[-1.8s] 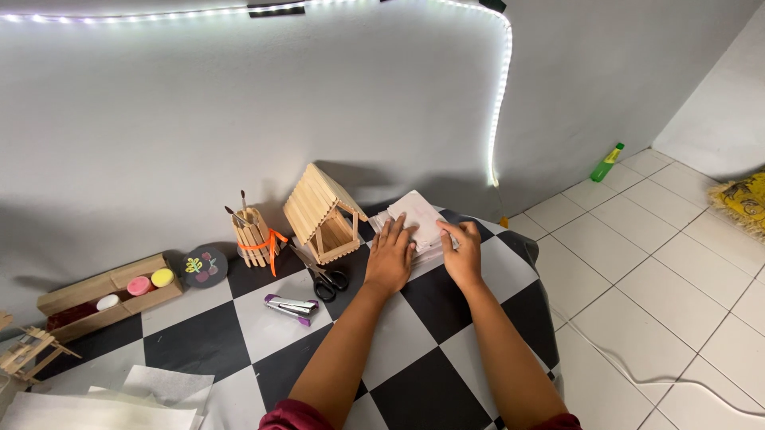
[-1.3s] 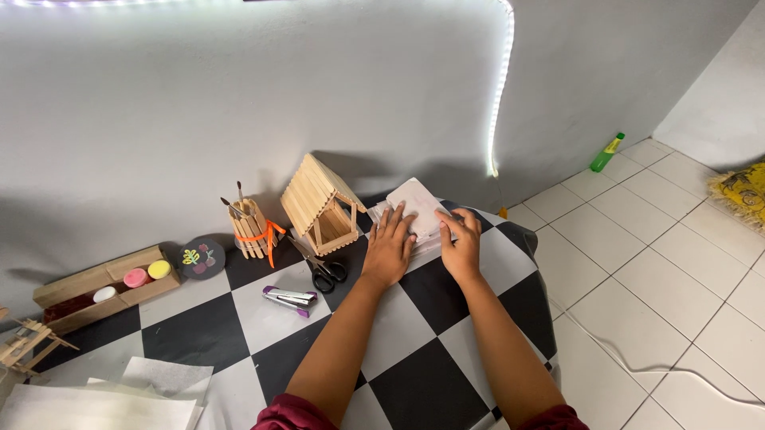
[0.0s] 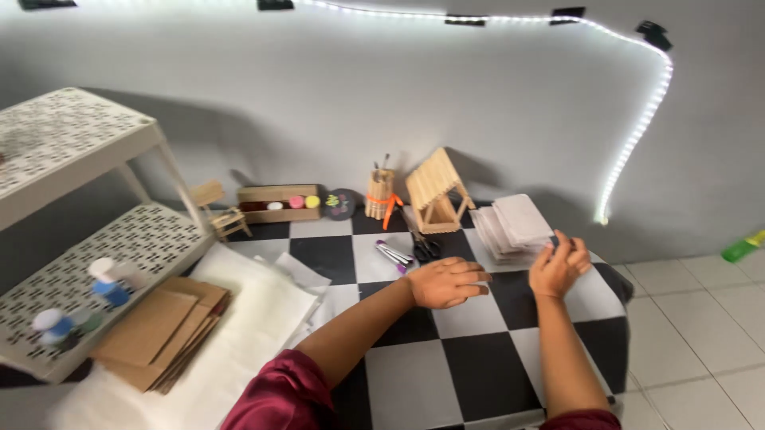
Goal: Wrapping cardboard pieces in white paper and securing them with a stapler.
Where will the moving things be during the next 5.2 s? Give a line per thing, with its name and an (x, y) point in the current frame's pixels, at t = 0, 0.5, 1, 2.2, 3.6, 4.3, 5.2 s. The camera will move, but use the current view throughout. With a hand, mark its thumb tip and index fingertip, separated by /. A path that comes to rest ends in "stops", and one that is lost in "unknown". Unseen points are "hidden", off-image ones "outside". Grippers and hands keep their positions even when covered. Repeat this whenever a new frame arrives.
thin white paper sheet: (304, 279) (304, 279) (317, 283) (366, 293) (360, 282) (351, 283) (351, 283)
left hand: (471, 298)/(488, 290) (267, 267)/(270, 265) (227, 312)/(224, 282) (299, 285)/(293, 257) (316, 263)/(337, 233) (303, 231)/(312, 208) (227, 333)/(247, 292)
right hand: (549, 244)/(557, 232) (434, 233)/(430, 226) (309, 274)/(316, 266) (406, 245)/(391, 236) (372, 269)/(377, 239) (350, 254)/(349, 243) (263, 289)/(262, 286)

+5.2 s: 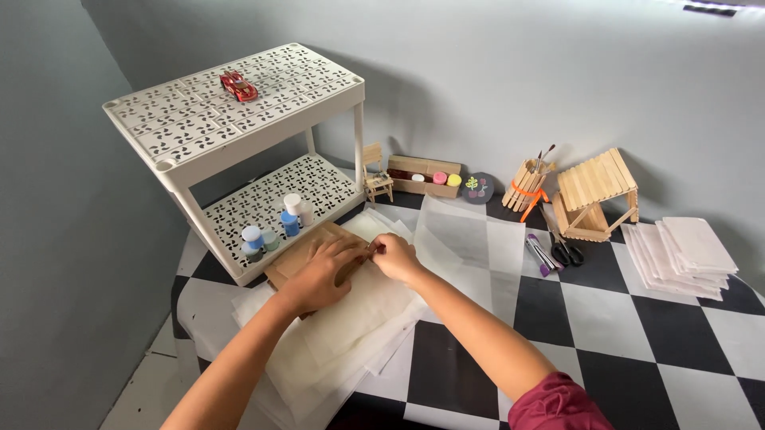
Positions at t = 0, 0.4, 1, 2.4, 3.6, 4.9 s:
thin white paper sheet: (469, 253) (469, 253) (469, 253) (469, 253) (482, 239) (451, 255)
cardboard piece with black patch: hidden hidden (370, 242) (510, 235) (469, 257) (462, 250)
left hand: (348, 285)/(367, 253) (347, 278)/(364, 259) (350, 277)/(357, 259) (425, 248)/(415, 243) (450, 245)/(443, 223) (410, 199)/(450, 220)
right hand: (370, 257)/(369, 254) (381, 249)/(380, 253) (401, 242)/(399, 242) (561, 226)/(562, 230) (513, 227)/(507, 228) (475, 241)/(497, 210)

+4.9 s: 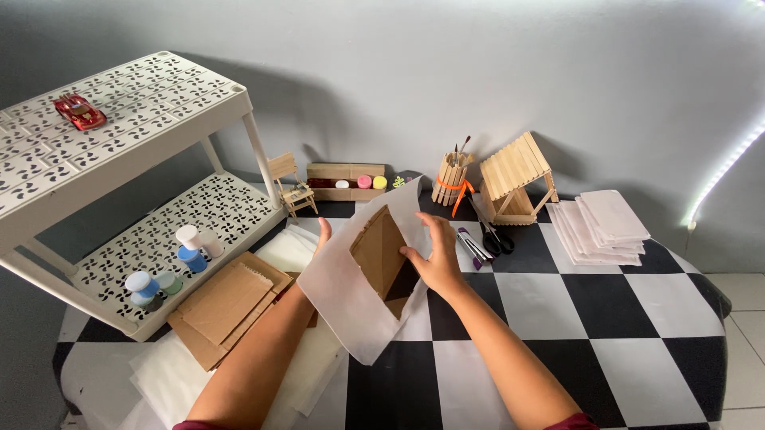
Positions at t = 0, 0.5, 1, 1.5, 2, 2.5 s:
thin white paper sheet: (362, 275) (380, 241) (393, 236) (384, 222) (389, 225) (392, 225)
cardboard piece with black patch: (386, 259) (397, 249) (399, 245) (385, 230) (394, 237) (398, 235)
left hand: (320, 214)/(370, 229) (333, 213)/(368, 225) (366, 243)/(359, 233) (360, 236)/(350, 224) (362, 232)/(353, 227) (378, 255)/(366, 230)
right hand: (400, 247)/(417, 212) (416, 236)/(427, 230) (419, 232)/(431, 235) (418, 252)/(424, 234) (422, 233)/(431, 231) (436, 221)/(443, 231)

